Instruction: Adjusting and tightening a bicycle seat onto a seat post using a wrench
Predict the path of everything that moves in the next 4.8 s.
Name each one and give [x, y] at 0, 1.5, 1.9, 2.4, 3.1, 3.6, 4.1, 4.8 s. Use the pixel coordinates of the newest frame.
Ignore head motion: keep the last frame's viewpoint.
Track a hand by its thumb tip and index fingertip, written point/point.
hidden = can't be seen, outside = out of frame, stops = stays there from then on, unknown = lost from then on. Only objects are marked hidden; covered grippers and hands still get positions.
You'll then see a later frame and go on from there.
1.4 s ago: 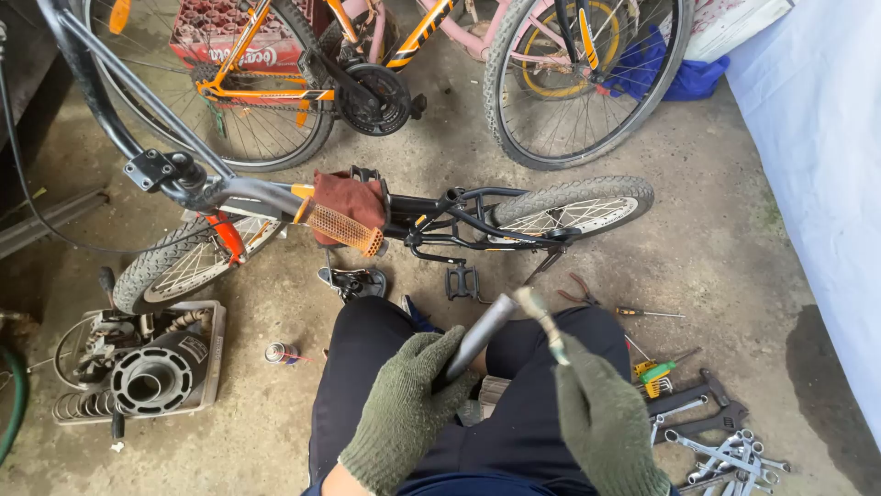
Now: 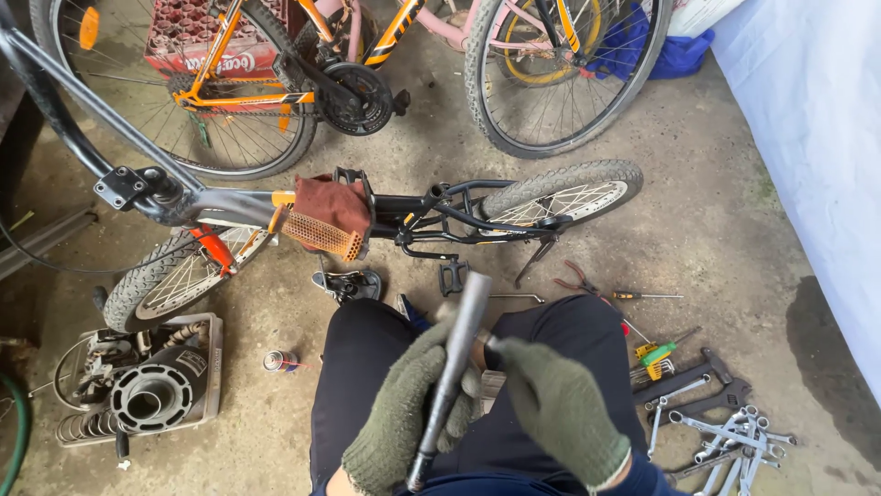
grey metal seat post: [450, 378] [356, 313] [387, 334] [417, 343] [440, 329] [424, 342] [396, 342] [416, 328]
old toothbrush: [482, 339] [428, 433] [439, 390] [456, 372] [494, 324] [509, 344] [516, 349] [489, 385]
left hand: [441, 353]/[472, 316] [314, 277]/[349, 245] [339, 307]/[392, 271] [397, 334]/[434, 288] [444, 352]/[440, 308] [422, 357]/[430, 318] [407, 349]/[423, 316] [445, 347]/[458, 327]
right hand: [519, 368]/[509, 336] [446, 433]/[445, 423] [458, 414]/[450, 398] [473, 400]/[465, 389] [517, 363]/[508, 346] [541, 385]/[528, 370] [557, 384]/[550, 365] [495, 405]/[478, 365]

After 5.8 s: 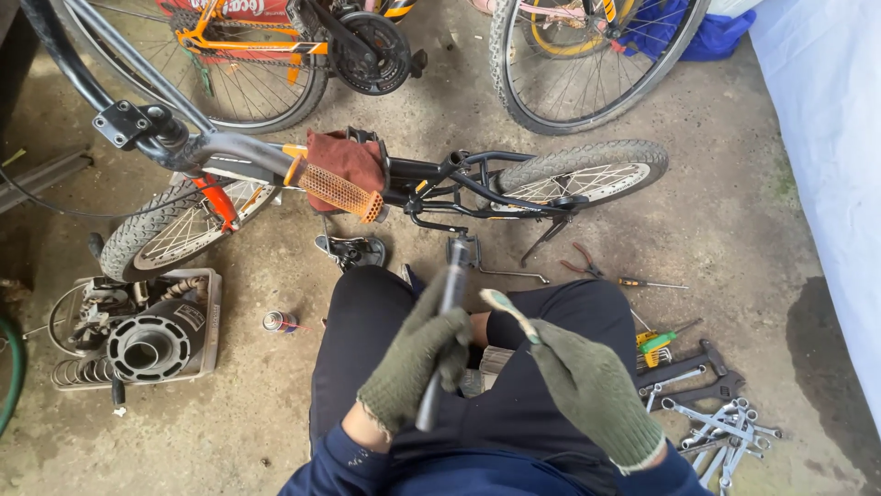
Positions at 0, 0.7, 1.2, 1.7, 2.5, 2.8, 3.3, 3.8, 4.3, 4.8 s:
grey metal seat post: [443, 331] [433, 353] [428, 313] [431, 313] [417, 310] [407, 365] [376, 368] [341, 382] [269, 374] [259, 362]
old toothbrush: [515, 314] [478, 306] [465, 286] [457, 307] [502, 258] [443, 301] [417, 331] [384, 313] [299, 340] [304, 284]
left hand: [457, 322]/[449, 260] [452, 344]/[461, 284] [434, 345]/[438, 300] [431, 340]/[427, 298] [426, 338]/[424, 293] [412, 340]/[426, 294] [363, 335]/[398, 296] [320, 345]/[364, 316] [252, 344]/[289, 310] [236, 335]/[278, 305]
right hand: [538, 351]/[536, 323] [506, 335]/[504, 308] [487, 327]/[482, 299] [477, 336]/[472, 320] [511, 297]/[516, 275] [462, 330]/[450, 306] [440, 353]/[429, 333] [407, 343]/[384, 323] [338, 345]/[322, 319] [325, 315]/[311, 293]

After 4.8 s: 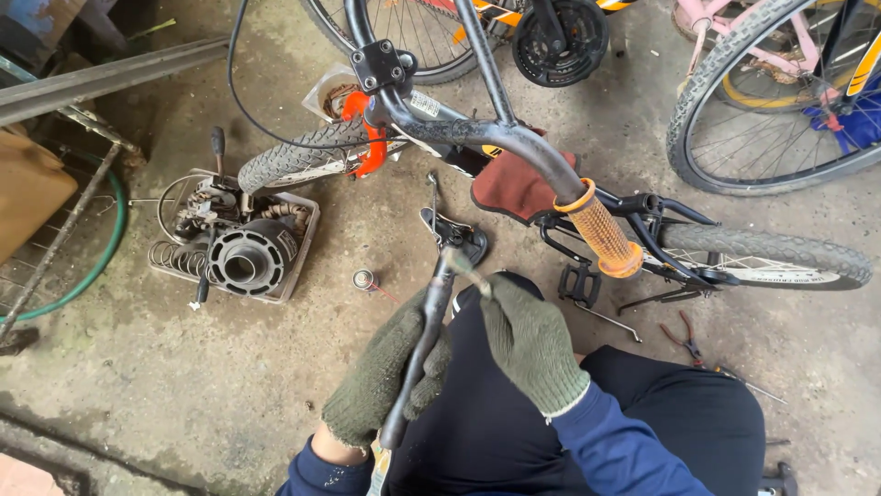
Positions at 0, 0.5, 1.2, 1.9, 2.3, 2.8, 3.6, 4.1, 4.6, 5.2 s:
grey metal seat post: [420, 349] [434, 324] [387, 312] [410, 313] [364, 285] [440, 270] [462, 267] [465, 269] [476, 289] [477, 289]
old toothbrush: [471, 276] [460, 321] [433, 380] [427, 332] [426, 326] [473, 255] [502, 261] [496, 259] [503, 275] [501, 275]
long offset ring wrench: [435, 201] [435, 201] [435, 201] [435, 201] [435, 201] [435, 201] [420, 216] [421, 221] [417, 216] [423, 221]
left hand: [409, 315]/[445, 292] [420, 283]/[444, 260] [360, 279]/[396, 241] [387, 274]/[424, 246] [320, 256]/[352, 241] [389, 253]/[425, 257] [456, 264]/[452, 273] [445, 264]/[437, 266] [428, 252]/[423, 252] [420, 258]/[419, 262]
right hand: [484, 316]/[477, 288] [476, 358]/[471, 335] [452, 406]/[442, 385] [448, 375]/[445, 357] [407, 374]/[410, 313] [453, 299]/[465, 278] [476, 299]/[493, 277] [474, 295]/[492, 276] [662, 241]/[625, 238] [427, 213]/[431, 209]

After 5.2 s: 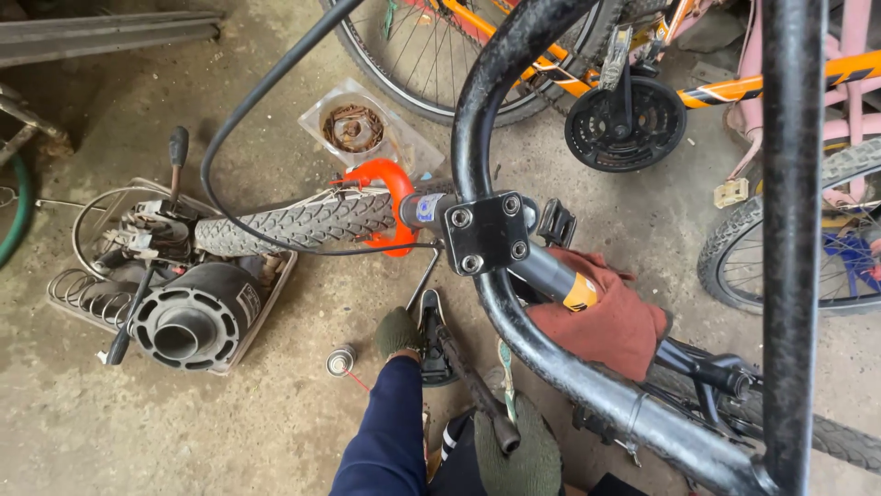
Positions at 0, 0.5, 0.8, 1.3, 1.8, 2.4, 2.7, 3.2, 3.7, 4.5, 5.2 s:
grey metal seat post: [476, 389] [467, 393] [466, 386] [466, 386] [496, 384] outside outside outside outside outside outside
old toothbrush: [508, 379] [496, 378] [497, 375] [498, 375] [535, 373] outside outside outside outside outside outside
black bicycle saddle: [436, 344] [436, 344] [436, 344] [436, 344] [462, 361] outside outside outside outside outside hidden
long offset ring wrench: [424, 278] [405, 300] [401, 302] [430, 308] [453, 311] outside outside outside outside outside hidden
left hand: [409, 317]/[406, 321] [397, 329]/[397, 338] [422, 339]/[411, 341] [431, 342]/[423, 339] [443, 347]/[431, 344] [476, 484]/[466, 449] outside outside outside outside outside
right hand: [437, 281]/[440, 272] [469, 462]/[485, 440] [471, 419]/[483, 406] [487, 401]/[496, 401] [504, 415]/[519, 394] outside outside outside outside outside outside

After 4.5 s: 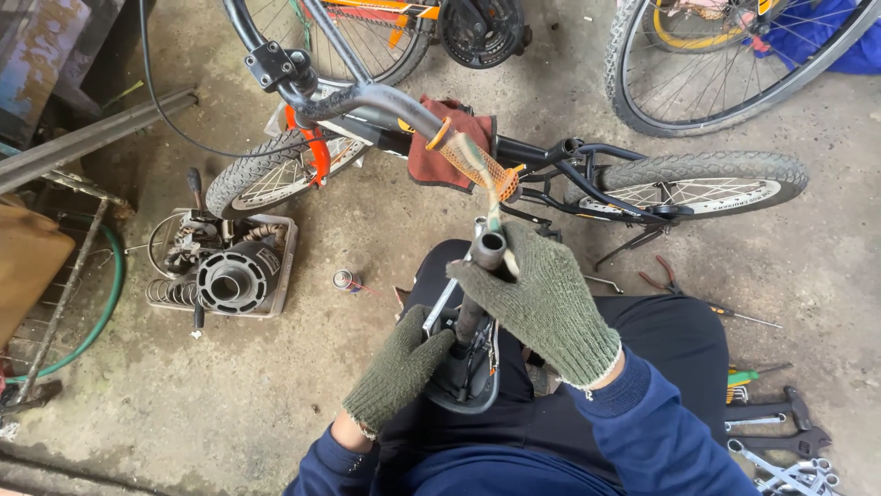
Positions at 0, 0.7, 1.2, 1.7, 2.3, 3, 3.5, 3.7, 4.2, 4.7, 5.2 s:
grey metal seat post: [476, 289] [479, 282] [473, 291] [483, 289] [471, 312] [477, 312] [474, 261] [457, 253] [464, 284] [451, 283] [454, 283]
old toothbrush: [489, 186] [499, 212] [641, 232] hidden hidden hidden hidden [567, 293] stops
black bicycle saddle: [465, 355] [465, 364] [470, 355] [470, 351] [469, 358] [476, 359] [478, 347] [491, 345] stops
long offset ring wrench: [450, 287] [445, 263] [456, 268] [458, 265] [435, 263] [507, 288] [633, 277] [640, 288] [643, 305] [598, 311] [585, 311]
left hand: [448, 339]/[441, 338] [454, 344]/[450, 297] [468, 346]/[464, 330] [472, 344]/[466, 323] [458, 348]/[458, 312] [493, 368]/[465, 302] [478, 333]/[477, 295] [485, 327]/[477, 300] [486, 336]/[475, 313] [476, 338]/[472, 311] [478, 338]/[469, 312]
right hand: [454, 279]/[478, 270] [463, 294]/[483, 273] [587, 273]/[586, 252] [583, 240]/[601, 201] [464, 237]/[477, 253] [506, 238]/[489, 257] [729, 222]/[650, 248] [741, 222]/[706, 239] [733, 233]/[696, 245] [671, 270]/[629, 287] [621, 285]/[598, 262]

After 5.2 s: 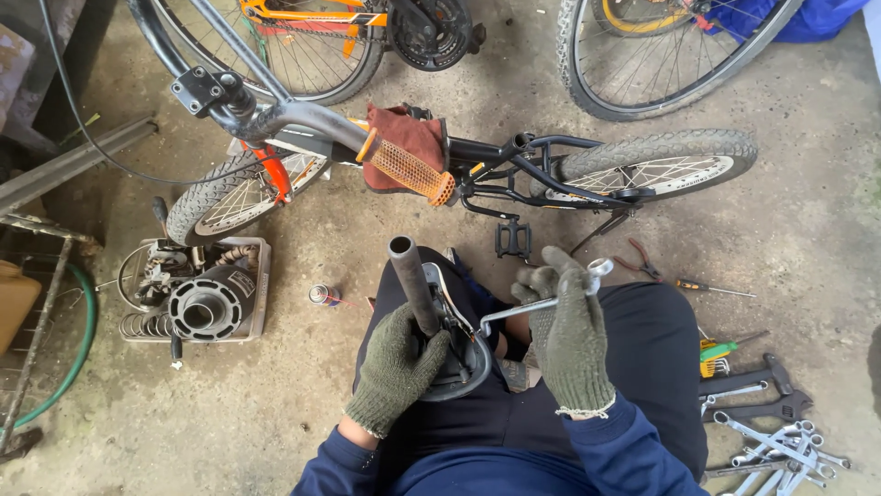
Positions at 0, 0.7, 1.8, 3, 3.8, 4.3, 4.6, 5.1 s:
grey metal seat post: [416, 288] [431, 289] [438, 288] [452, 293] [466, 282] [449, 274] [446, 275] [438, 277]
long offset ring wrench: [542, 303] [586, 332] [499, 257] [478, 252] [530, 344] [511, 400] [526, 395] [568, 305]
left hand: [444, 340]/[434, 315] [450, 346]/[441, 318] [448, 340]/[442, 315] [453, 344]/[451, 321] [454, 343]/[452, 308] [451, 338]/[447, 302] [451, 339]/[446, 307] [450, 339]/[443, 307]
right hand: [574, 274]/[551, 253] [576, 329]/[573, 307] [499, 208]/[491, 209] [470, 218]/[467, 231] [485, 338]/[484, 324] [487, 377]/[477, 356] [490, 361]/[486, 345] [521, 314]/[512, 296]

